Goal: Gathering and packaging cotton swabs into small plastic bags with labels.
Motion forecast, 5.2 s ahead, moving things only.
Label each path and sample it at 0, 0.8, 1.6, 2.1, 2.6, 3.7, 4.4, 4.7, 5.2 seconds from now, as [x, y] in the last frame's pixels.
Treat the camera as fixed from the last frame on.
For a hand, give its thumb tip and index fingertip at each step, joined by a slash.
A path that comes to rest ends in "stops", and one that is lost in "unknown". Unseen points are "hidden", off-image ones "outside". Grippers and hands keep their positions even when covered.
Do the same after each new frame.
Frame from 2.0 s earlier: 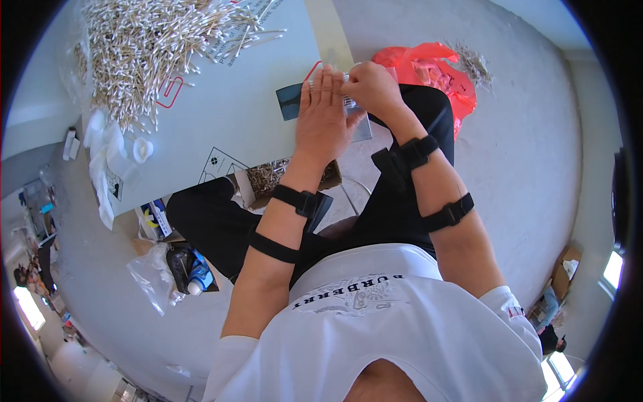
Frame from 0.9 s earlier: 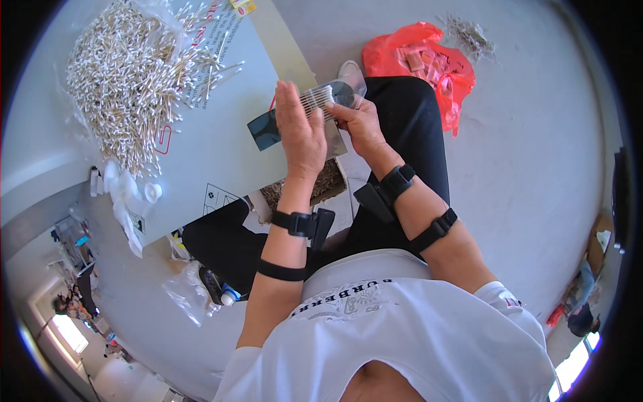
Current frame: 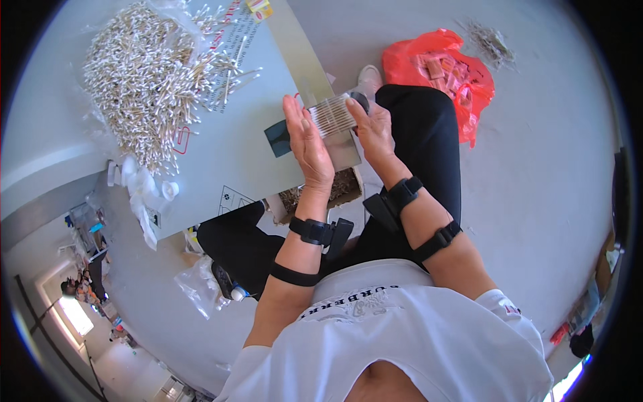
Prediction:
yellow paper label: hidden hidden hidden hidden hidden [281, 51] [308, 126] [317, 127] [327, 121]
left hand: [307, 120]/[285, 97] [247, 97]/[245, 93] [270, 112]/[261, 95] unknown
right hand: [348, 97]/[344, 109] [358, 126]/[345, 90] [345, 130]/[330, 100] [343, 135]/[329, 101] [343, 136]/[331, 98] [353, 79]/[358, 67] [351, 102]/[356, 108] [349, 103]/[352, 107] [348, 103]/[350, 107]

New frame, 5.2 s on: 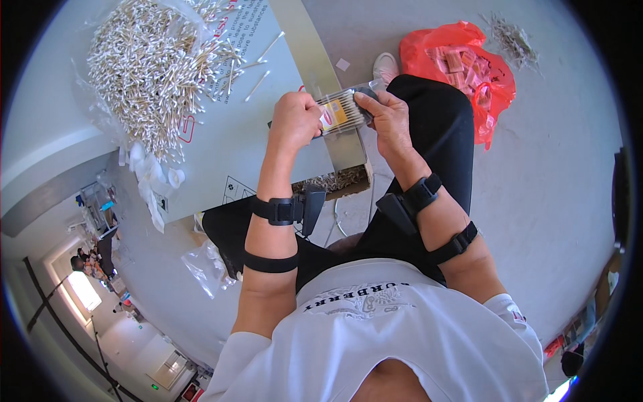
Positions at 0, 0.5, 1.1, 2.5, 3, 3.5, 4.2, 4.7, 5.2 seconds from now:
bunch of cotton swabs: [345, 110] [340, 111] [329, 115] stops
bunch of cotton swabs: hidden hidden hidden [269, 108] [276, 121] [275, 130] [280, 124] [284, 127] [283, 130]
left hand: [322, 111]/[318, 118] [308, 98]/[297, 104] [263, 68]/[258, 64] [234, 107]/[226, 99] [247, 103]/[244, 100] [239, 95]/[239, 92] [267, 138]/[259, 117] [290, 144]/[257, 117] [290, 146]/[257, 121]
right hand: [355, 96]/[357, 100] [361, 96]/[362, 99] [373, 78]/[384, 66] [298, 176]/[291, 169] [284, 115]/[281, 110] [288, 125]/[286, 122] [296, 128]/[288, 112] [287, 116]/[282, 115] [287, 122]/[285, 121]

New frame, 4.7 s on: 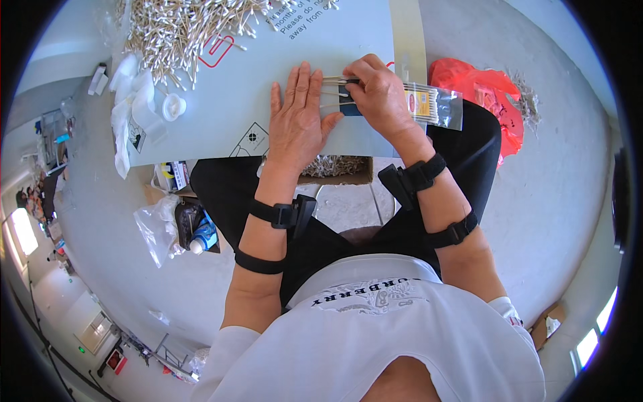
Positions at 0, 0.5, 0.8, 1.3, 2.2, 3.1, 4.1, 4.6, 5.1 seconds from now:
bunch of cotton swabs: [335, 92] [333, 95] [331, 96] [330, 104] [340, 108] stops
left hand: [338, 112]/[317, 69] [336, 115]/[314, 73] [337, 115]/[310, 72] [336, 116]/[320, 80] [332, 117]/[325, 102] [297, 17]/outside [314, 47]/[322, 27] [316, 40]/[321, 16] [315, 72]/[313, 58]
right hand: [351, 83]/[346, 79] [352, 89]/[351, 87] [347, 97]/[347, 94] [341, 78]/[339, 74] [345, 65]/[347, 55] [358, 15]/[364, 19] outside [342, 26]/[343, 24] [328, 9]/[334, 4]

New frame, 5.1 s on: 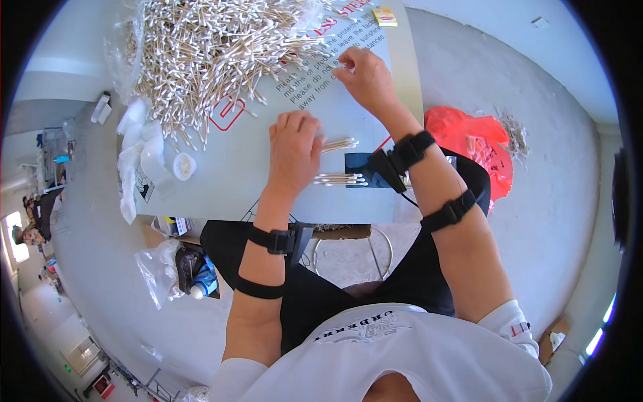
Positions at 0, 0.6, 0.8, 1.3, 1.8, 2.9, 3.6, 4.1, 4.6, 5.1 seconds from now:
bunch of cotton swabs: [340, 179] [340, 179] [340, 179] [340, 179] [340, 179] [340, 166] [352, 168] stops
left hand: [321, 141]/[320, 128] [304, 77]/[291, 44] [300, 77]/[290, 42] [311, 113]/[321, 92] [320, 136]/[325, 129] [308, 153]/[310, 144] [363, 185]/[330, 143] [330, 152]/[301, 124] [350, 171]/[325, 122] [342, 157]/[317, 126]
right hand: [334, 74]/[339, 69] [336, 66]/[338, 63] [345, 81]/[351, 80] [337, 102]/[338, 100] [365, 139]/[366, 127] [354, 125]/[346, 121] [367, 147]/[367, 140] [372, 148]/[368, 129] [379, 130]/[372, 112] [376, 142]/[367, 124]

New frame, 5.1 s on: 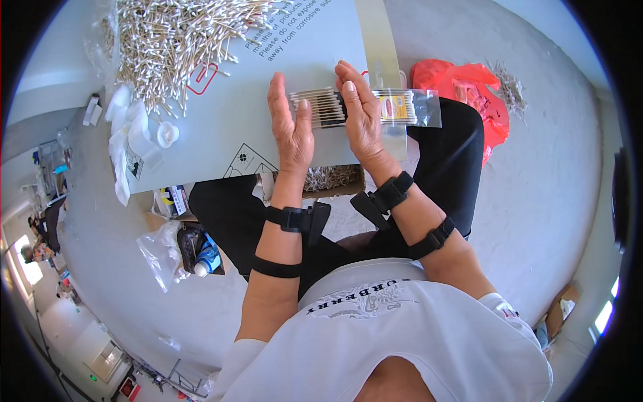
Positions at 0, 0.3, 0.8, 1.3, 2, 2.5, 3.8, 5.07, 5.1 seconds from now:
clear plastic bag: [410, 108] [410, 108] [410, 108] [391, 106] [400, 106] [396, 106] [406, 106] stops
bunch of cotton swabs: [320, 108] [324, 107] [329, 108] [342, 107] [361, 103] [381, 106] hidden hidden hidden
left hand: [314, 99]/[287, 75] [303, 94]/[286, 71] [341, 128]/[313, 87] [349, 126]/[324, 86] [366, 110]/[340, 76] [367, 95]/[350, 69] [235, 89]/[225, 56] [268, 105]/[268, 94] [263, 103]/[262, 90]
right hand: [348, 82]/[338, 67] [349, 80]/[341, 67] [341, 123]/[332, 96] [390, 102]/[402, 74] [415, 86]/[421, 74] [410, 82]/[400, 92] [245, 57]/[246, 51] [298, 82]/[298, 76] [298, 83]/[298, 78]

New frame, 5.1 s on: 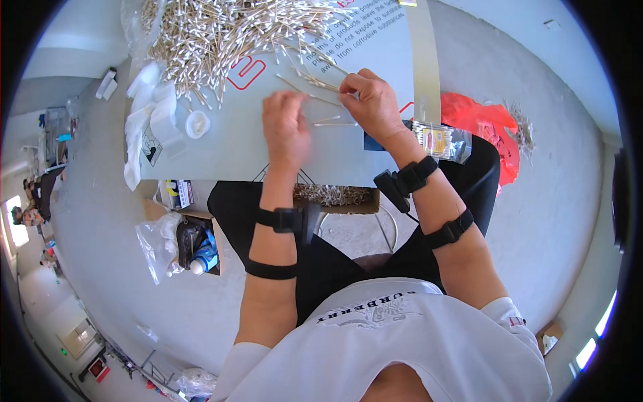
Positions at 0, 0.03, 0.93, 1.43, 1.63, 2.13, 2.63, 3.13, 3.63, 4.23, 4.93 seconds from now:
bunch of cotton swabs: [332, 122] [332, 122] [335, 124] [335, 123] [335, 123] [335, 121] [335, 121] [337, 122] [337, 125] [342, 134] [342, 134]
left hand: [310, 115]/[313, 104] [305, 111]/[308, 99] [313, 116]/[317, 114] [310, 112]/[317, 112] [310, 112]/[317, 111] [312, 112]/[315, 96] [315, 107]/[319, 102] [315, 116]/[316, 113] [315, 120]/[316, 117] [321, 119]/[324, 111] [328, 105]/[328, 97]
right hand: [345, 98]/[345, 93] [344, 99]/[345, 94] [343, 89]/[345, 89] [360, 77]/[362, 80] [371, 74]/[371, 77] [348, 101]/[350, 99] [348, 98]/[351, 97] [348, 94]/[351, 94] [348, 94]/[351, 94] [347, 100]/[352, 97] [340, 75]/[343, 74]

